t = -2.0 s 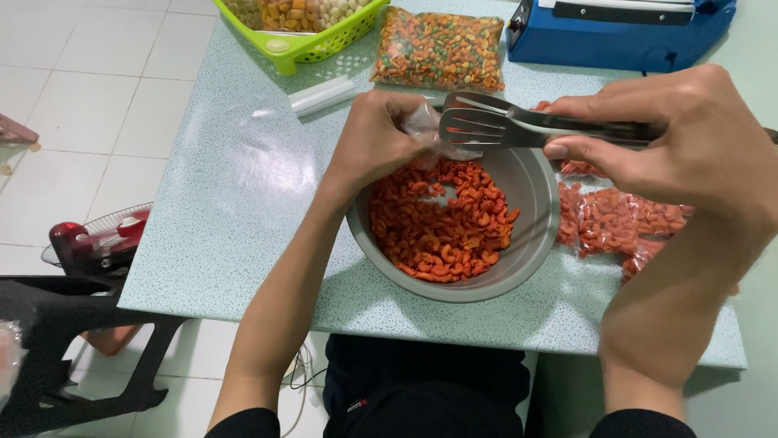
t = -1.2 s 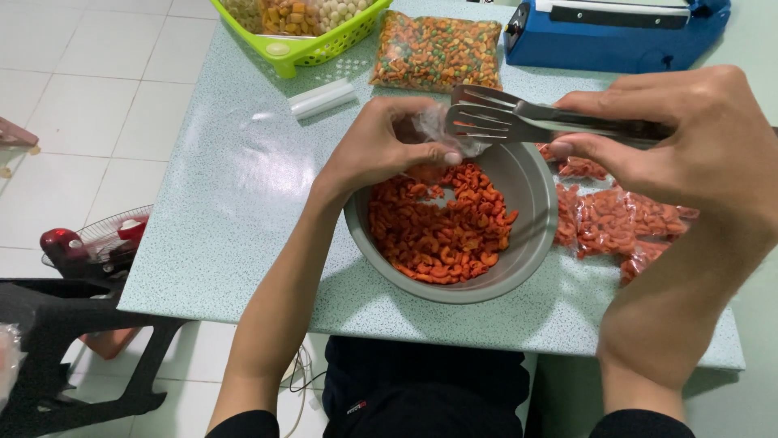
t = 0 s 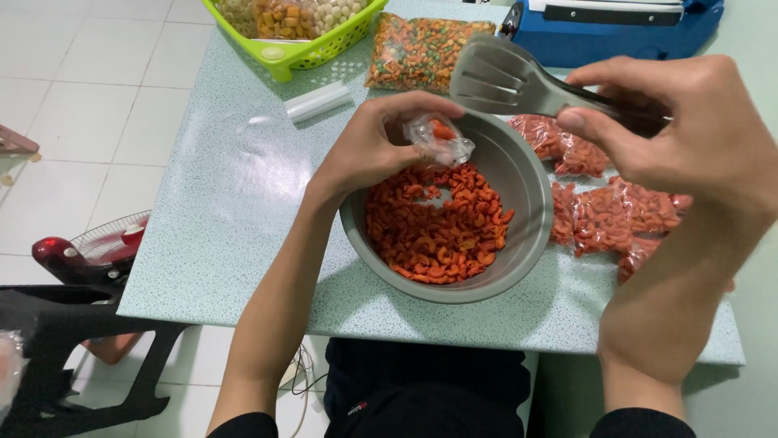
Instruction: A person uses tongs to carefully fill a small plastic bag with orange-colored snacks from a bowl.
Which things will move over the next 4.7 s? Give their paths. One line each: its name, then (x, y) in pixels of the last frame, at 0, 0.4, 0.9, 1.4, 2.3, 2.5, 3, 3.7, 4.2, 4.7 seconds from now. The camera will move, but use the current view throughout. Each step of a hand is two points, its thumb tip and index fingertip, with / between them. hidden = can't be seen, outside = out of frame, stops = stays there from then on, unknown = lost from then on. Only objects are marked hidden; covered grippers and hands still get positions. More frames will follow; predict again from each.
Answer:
metal tongs: (577, 100) (501, 94) (525, 82) (535, 70) (528, 76) (536, 73) (577, 117) (522, 176) (538, 164) (612, 140)
small clear plastic bag: (435, 141) (433, 130) (445, 134) (448, 122) (443, 125) (445, 121) (391, 82) (413, 105) (413, 115) (426, 135)
left hand: (451, 163)/(459, 116) (455, 149)/(443, 88) (449, 147)/(461, 117) (430, 138)/(451, 126) (432, 111)/(445, 93) (449, 135)/(441, 63) (390, 73)/(400, 68) (424, 101)/(430, 108) (425, 109)/(431, 107) (444, 128)/(445, 111)
right hand: (554, 125)/(570, 90) (458, 124)/(480, 134) (483, 107)/(494, 115) (491, 98)/(504, 100) (491, 102)/(476, 110) (483, 96)/(473, 98) (570, 135)/(571, 100) (475, 211)/(460, 183) (491, 201)/(482, 177) (595, 168)/(581, 120)

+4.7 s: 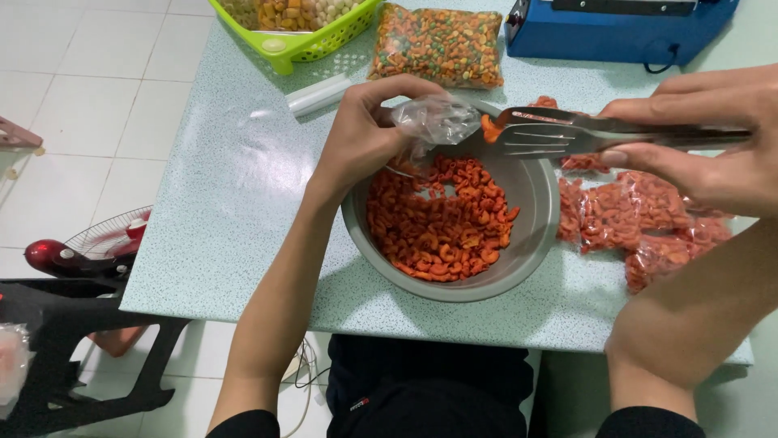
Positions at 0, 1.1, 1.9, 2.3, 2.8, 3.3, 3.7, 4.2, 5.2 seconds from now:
metal tongs: (620, 134) (594, 134) (609, 122) (587, 154) (559, 165) (560, 158) (608, 139) (589, 117) (591, 129)
small clear plastic bag: (428, 129) (443, 147) (442, 125) (424, 113) (420, 127) (406, 112) (426, 126) (429, 136) (433, 143)
left hand: (447, 122)/(448, 103) (455, 157)/(464, 116) (454, 140)/(461, 81) (431, 94)/(444, 102) (410, 78)/(430, 109) (407, 88)/(415, 91) (440, 126)/(433, 101) (446, 139)/(447, 117) (449, 158)/(454, 111)
right hand: (602, 162)/(588, 113) (566, 151)/(559, 113) (587, 147)/(589, 93) (526, 175)/(534, 161) (502, 195)/(518, 182) (503, 194)/(495, 167) (576, 171)/(566, 120) (542, 141)/(543, 95) (527, 150)/(524, 113)

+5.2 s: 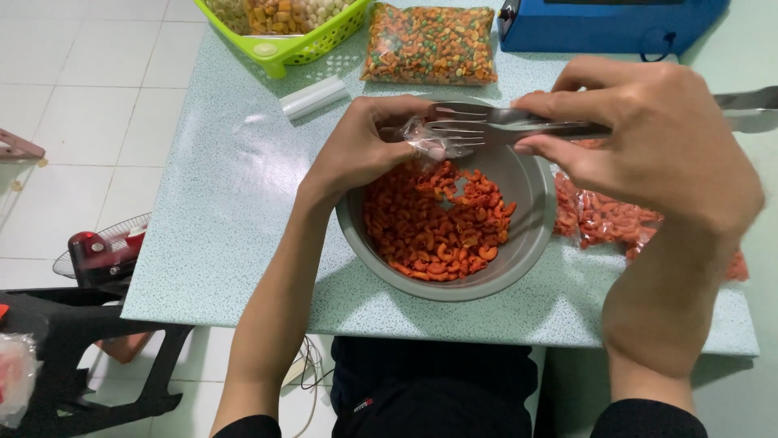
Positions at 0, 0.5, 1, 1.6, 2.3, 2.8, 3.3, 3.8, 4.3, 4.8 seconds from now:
metal tongs: (583, 124) (592, 124) (524, 162) (508, 193) stops
small clear plastic bag: (425, 142) (423, 143) (418, 132) (427, 126) (434, 132) (443, 137) (417, 102) (435, 102) (451, 111) (456, 129)
left hand: (442, 157)/(446, 109) (441, 152)/(448, 110) (427, 117)/(442, 107) (437, 121)/(432, 89) (415, 108)/(421, 97) (430, 108)/(434, 100) (381, 85)/(388, 92) (384, 84)/(391, 101) (452, 130)/(423, 127) (425, 98)/(418, 83)
right hand: (520, 147)/(516, 110) (534, 151)/(532, 104) (479, 193)/(465, 165) (453, 120)/(457, 115) (448, 107)/(468, 102) (441, 105)/(448, 97) (459, 78)/(464, 97) (476, 69)/(499, 55) (475, 88)/(492, 73) (485, 120)/(487, 120)

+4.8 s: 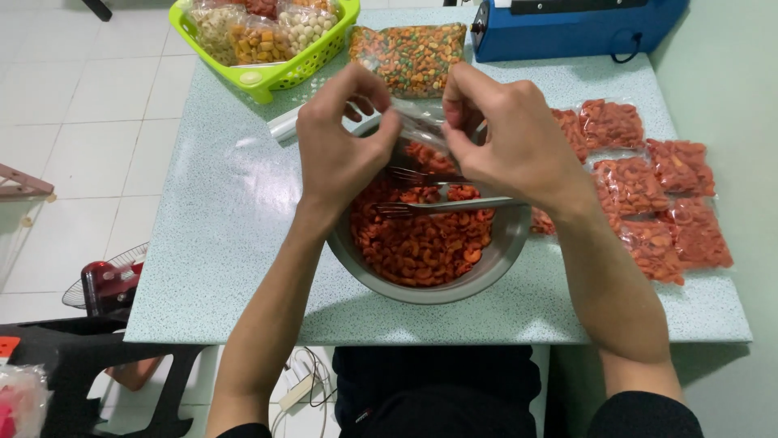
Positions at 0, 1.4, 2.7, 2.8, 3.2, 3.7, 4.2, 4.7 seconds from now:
metal tongs: (480, 197) (480, 197) (481, 180) (483, 174) (478, 171) (473, 174) (493, 167) (469, 166)
small clear plastic bag: (424, 137) (433, 151) (382, 114) (380, 115) stops
left hand: (392, 112)/(383, 98) (436, 154)/(432, 145) (396, 112)/(398, 100) (395, 109)/(397, 96) (382, 102)/(388, 87) stops
right hand: (451, 128)/(452, 127) (465, 167)/(435, 114) (460, 218)/(470, 187) (458, 211)/(465, 180) (438, 202)/(430, 155) (429, 201)/(426, 160) (457, 195)/(450, 155) (437, 201)/(416, 167)

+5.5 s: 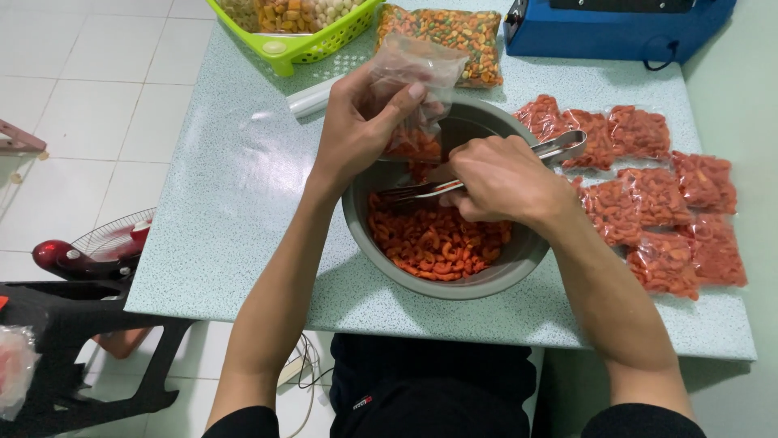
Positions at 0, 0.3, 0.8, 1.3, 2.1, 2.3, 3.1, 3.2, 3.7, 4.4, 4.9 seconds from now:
metal tongs: (486, 173) (496, 167) (587, 152) (588, 120) (583, 94) (739, 10) (604, 153) (610, 153) (607, 154) (607, 153) (655, 71)
small clear plastic bag: (415, 97) (416, 98) (425, 105) (437, 134) (435, 135) (431, 131) (423, 124) stops
left hand: (423, 87)/(430, 78) (424, 88)/(429, 75) (430, 103)/(436, 88) (445, 134)/(452, 119) (449, 145)/(459, 108) (449, 137)/(458, 107) (440, 121)/(450, 96) stops
right hand: (455, 197)/(476, 188) (468, 193)/(477, 187) (573, 177)/(545, 145) (563, 140)/(548, 100) (572, 134)/(573, 71) (687, 30)/outside (549, 178)/(534, 133) (554, 176)/(540, 128) (561, 173)/(540, 128) (557, 173)/(544, 126) (631, 116)/(645, 48)

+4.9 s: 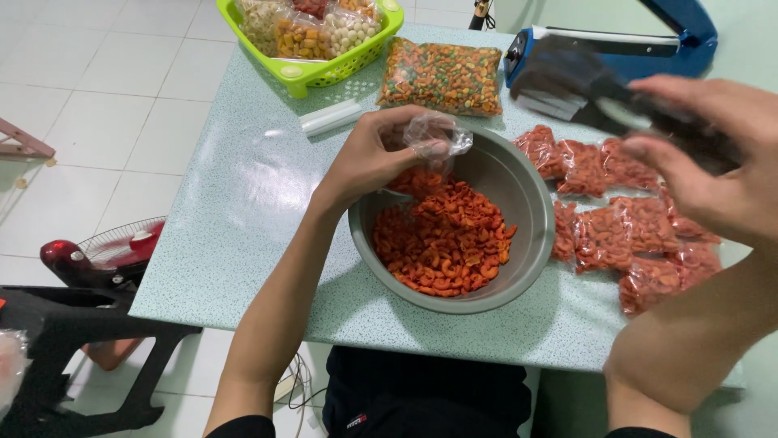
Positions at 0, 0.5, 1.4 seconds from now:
metal tongs: (638, 113) (759, 60) (560, 227)
right hand: (618, 152)/(629, 93) (721, 76)/(735, 37) (502, 250)/(490, 213)

